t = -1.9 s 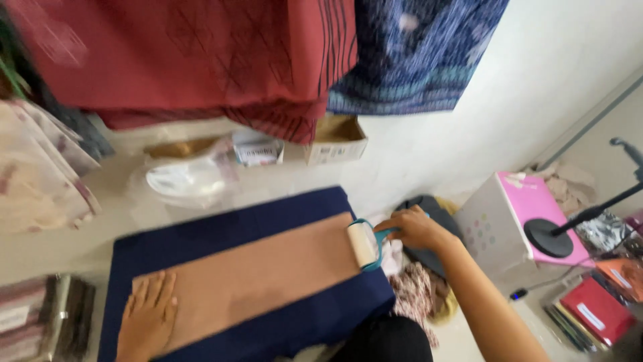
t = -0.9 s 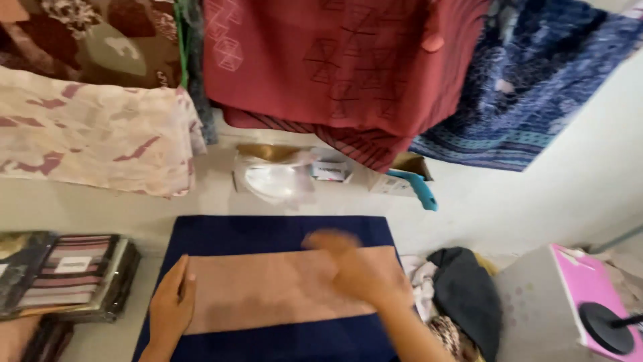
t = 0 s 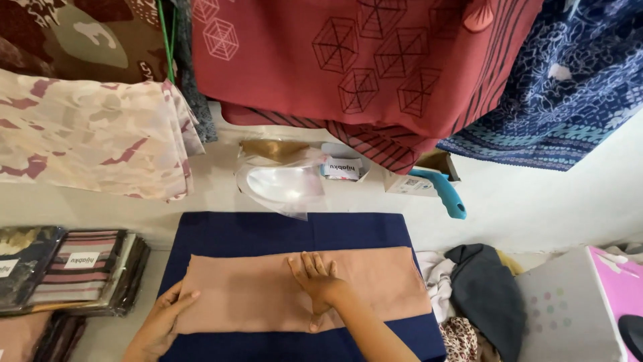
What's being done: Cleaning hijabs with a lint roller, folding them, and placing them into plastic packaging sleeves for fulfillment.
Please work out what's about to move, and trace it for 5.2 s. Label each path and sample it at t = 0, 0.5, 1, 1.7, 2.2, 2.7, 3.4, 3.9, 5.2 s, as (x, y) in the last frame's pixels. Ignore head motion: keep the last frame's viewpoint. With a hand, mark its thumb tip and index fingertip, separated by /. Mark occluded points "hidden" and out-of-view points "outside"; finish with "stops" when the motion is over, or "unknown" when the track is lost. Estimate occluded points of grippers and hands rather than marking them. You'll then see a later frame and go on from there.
tan hijab: (299, 291) (311, 285) (370, 286) (362, 287) (362, 282) (362, 282) (364, 282) (362, 286) (314, 268)
left hand: (195, 295)/(201, 281) (213, 273)/(227, 246) (405, 267)/(404, 269) (445, 286)/(433, 286) (374, 283)/(367, 270) (367, 303)/(358, 267) (323, 309)/(303, 305) (320, 321)/(309, 320) (287, 332)/(289, 326)
right hand: (316, 331)/(293, 260) (318, 326)/(298, 259) (461, 311)/(468, 292) (447, 331)/(445, 321) (452, 331)/(449, 321) (391, 271)/(399, 244) (327, 255)/(323, 236) (331, 264)/(336, 255) (372, 323)/(365, 313)

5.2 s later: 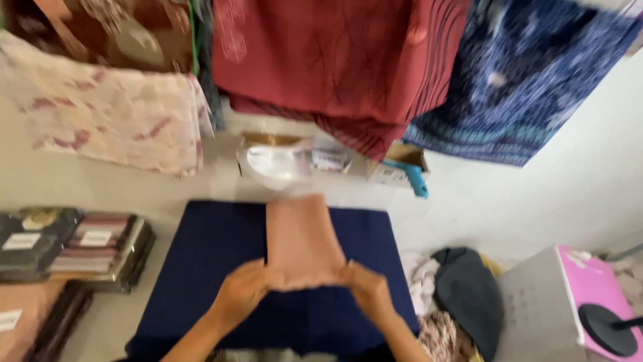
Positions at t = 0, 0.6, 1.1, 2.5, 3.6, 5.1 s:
tan hijab: (302, 244) (297, 285) (299, 287) (294, 253) (307, 283) (300, 268)
left hand: (274, 286)/(277, 281) (261, 339)/(283, 308) (268, 323)/(293, 295) (268, 245)/(255, 238) (272, 297)/(280, 280) (284, 256)/(279, 256)
right hand: (349, 286)/(342, 275) (332, 328)/(311, 308) (337, 333)/(301, 300) (320, 229)/(329, 238) (348, 296)/(335, 285) (324, 239)/(323, 227)

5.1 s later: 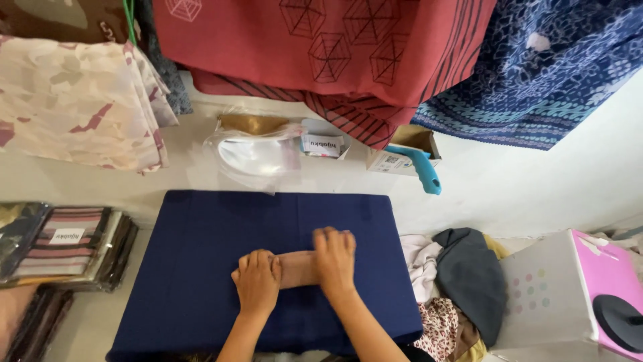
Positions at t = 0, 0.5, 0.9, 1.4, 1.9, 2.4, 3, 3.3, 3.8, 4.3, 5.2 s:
tan hijab: (296, 269) (295, 273) (310, 293) (335, 275) (356, 263) (354, 265) (355, 267) (354, 264) (359, 266) (359, 280) (358, 276)
clear plastic sleeve: hidden hidden hidden hidden (267, 150) (265, 151) (227, 191) (204, 197) (169, 242) (215, 257) (204, 255)
left hand: (278, 260)/(272, 259) (280, 265)/(275, 261) (290, 263)/(287, 250) (317, 269)/(315, 250) (217, 137)/(217, 137) (232, 133)/(207, 132) (200, 148)/(184, 152) (203, 169)/(184, 165) (190, 199)/(182, 200) (173, 241)/(177, 242) (179, 234)/(166, 218)
right hand: (321, 242)/(319, 230) (289, 271)/(294, 257) (305, 292)/(295, 263) (339, 291)/(331, 279) (356, 270)/(353, 256) (354, 270)/(350, 257) (355, 270)/(350, 257) (353, 270)/(350, 259) (358, 269)/(356, 255) (359, 274)/(356, 260) (357, 275)/(353, 263)

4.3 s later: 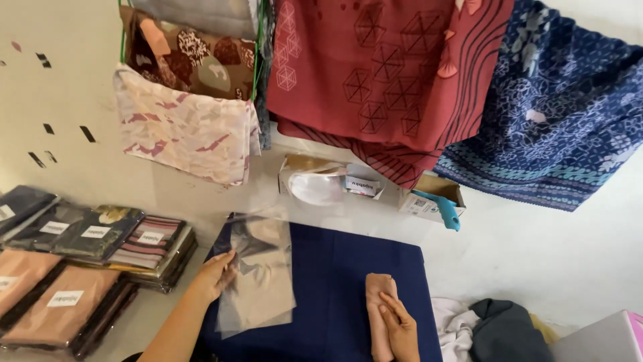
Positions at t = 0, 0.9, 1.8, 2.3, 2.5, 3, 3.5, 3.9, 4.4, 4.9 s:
clear plastic sleeve: (257, 274) (248, 271) (230, 268) (211, 260) (216, 266) (314, 281) (302, 300) (290, 306) (281, 306) (234, 281)
left hand: (229, 252)/(232, 255) (234, 249)/(227, 235) (208, 249)/(203, 243) (203, 227)/(204, 227) (230, 229)/(231, 231) (316, 282)/(313, 278) (315, 329)/(313, 321) (314, 331)/(317, 323) (304, 331)/(304, 326) (208, 275)/(217, 260)

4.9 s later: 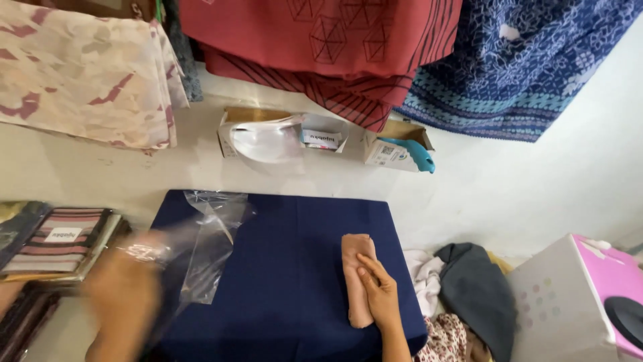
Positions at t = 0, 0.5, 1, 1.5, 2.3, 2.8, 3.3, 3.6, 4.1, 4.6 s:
tan hijab: (359, 280) (361, 279) (363, 277) (365, 278) (339, 307) (342, 311) (328, 307) (322, 309) (327, 303) (308, 305)
clear plastic sleeve: (181, 261) (79, 229) (270, 290) (272, 282) (256, 287) (250, 291) (250, 286) (249, 285) (263, 270) (267, 264)
left hand: (144, 259)/(153, 239) (81, 216)/(82, 199) (296, 253)/(291, 255) (299, 271)/(298, 265) (279, 291)/(278, 291) (275, 291)/(274, 285) (277, 297)/(278, 289) (278, 296)/(278, 289) (292, 319)/(296, 307) (288, 298)/(310, 286)
right hand: (359, 272)/(357, 257) (361, 271)/(358, 257) (363, 270)/(360, 256) (365, 269)/(363, 254) (337, 303)/(322, 296) (339, 307)/(324, 300) (322, 305)/(319, 294) (323, 310)/(296, 275) (324, 294)/(310, 267) (310, 298)/(304, 264)

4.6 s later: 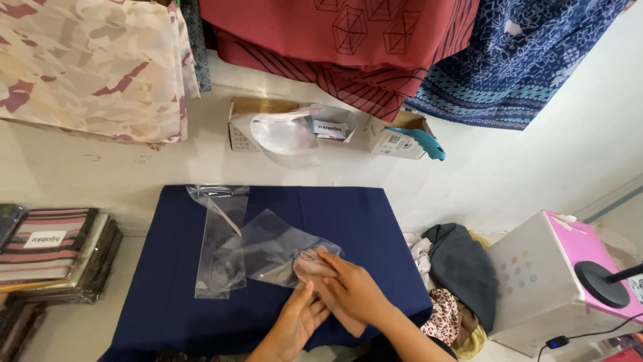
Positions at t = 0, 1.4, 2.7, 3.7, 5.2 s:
tan hijab: (330, 289) (325, 282) (326, 277) (312, 267) (287, 253)
clear plastic sleeve: (283, 253) (288, 247) (284, 247) (280, 258) (272, 242)
left hand: (309, 284)/(325, 272) (285, 276)/(303, 282) (281, 271)/(305, 280) (286, 281)/(306, 285) (289, 283)/(292, 279)
right hand: (331, 282)/(321, 251) (326, 278)/(326, 280) (325, 307)/(291, 267) (334, 302)/(317, 288) (285, 285)/(276, 282)

